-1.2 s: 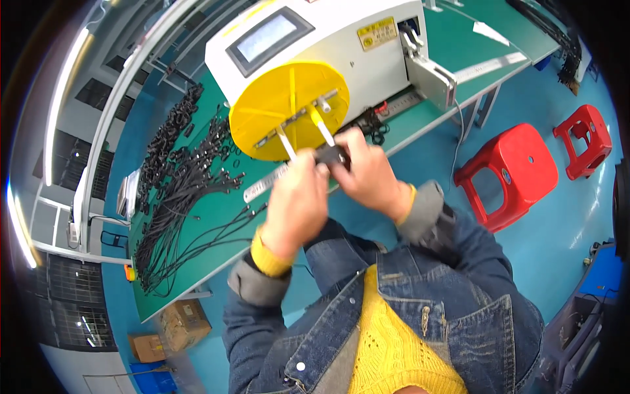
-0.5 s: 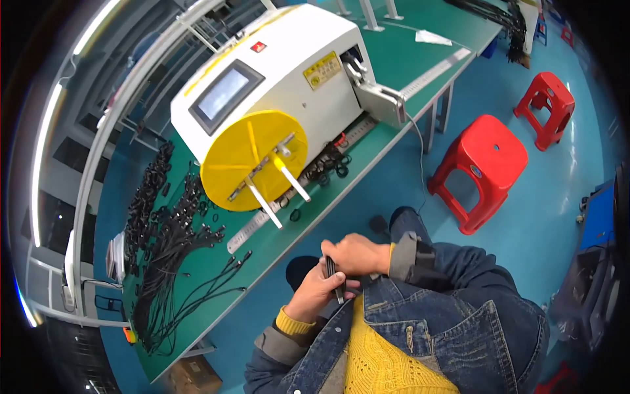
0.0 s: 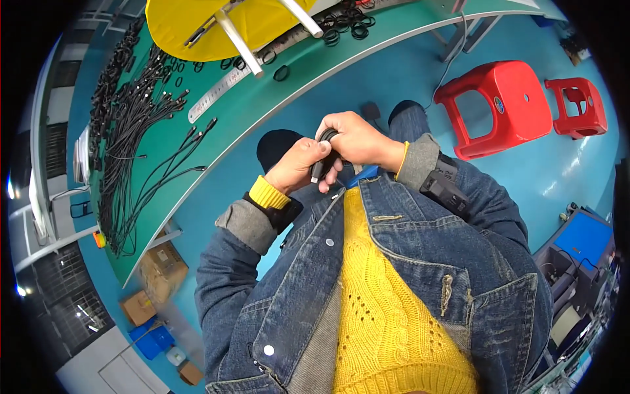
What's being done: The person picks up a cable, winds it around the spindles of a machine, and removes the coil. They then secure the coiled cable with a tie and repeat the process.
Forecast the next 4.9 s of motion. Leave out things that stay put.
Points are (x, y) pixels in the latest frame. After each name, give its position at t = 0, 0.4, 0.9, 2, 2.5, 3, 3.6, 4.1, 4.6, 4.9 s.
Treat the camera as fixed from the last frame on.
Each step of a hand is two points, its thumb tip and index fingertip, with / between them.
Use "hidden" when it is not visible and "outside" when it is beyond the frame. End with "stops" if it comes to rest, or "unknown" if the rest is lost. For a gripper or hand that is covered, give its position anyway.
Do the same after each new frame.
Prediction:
coiled black cable: (324, 154) (326, 167) (324, 162) (275, 134) (308, 146) (307, 145) (317, 147) (316, 141) (318, 158) (329, 156)
small black tie: hidden hidden hidden (294, 127) (329, 131) hidden hidden hidden hidden hidden
left hand: (332, 155)/(342, 171) (338, 161)/(342, 173) (340, 178)/(338, 182) (294, 133)/(297, 136) (328, 154)/(326, 161) (328, 161)/(326, 165) (318, 155)/(323, 146) (319, 152)/(318, 151) (340, 172)/(340, 160) (345, 169)/(336, 151)
right hand: (324, 151)/(325, 147) (336, 149)/(333, 143) (331, 155)/(327, 150) (297, 125)/(298, 128) (335, 144)/(321, 136) (327, 145)/(322, 142) (316, 134)/(321, 125) (316, 137)/(321, 124) (316, 161)/(317, 148) (315, 156)/(322, 144)

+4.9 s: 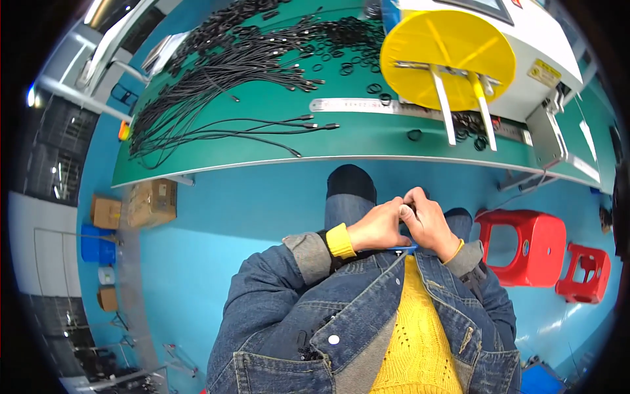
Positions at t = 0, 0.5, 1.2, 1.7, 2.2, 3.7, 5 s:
long black cable: (236, 131) (236, 131) (244, 131) (362, 168) (436, 93) (468, 105) (485, 118)
left hand: (411, 233)/(412, 216) (402, 235)/(397, 229) (264, 123)/(264, 116) (384, 180)/(385, 172) (423, 100)/(426, 92) (422, 125)/(424, 112) (450, 131)/(446, 86)
right hand: (400, 210)/(407, 205) (390, 206)/(400, 208) (404, 231)/(408, 231) (453, 197)/(457, 178) (484, 130)/(495, 125) (455, 204)/(459, 211) (453, 138)/(480, 98)

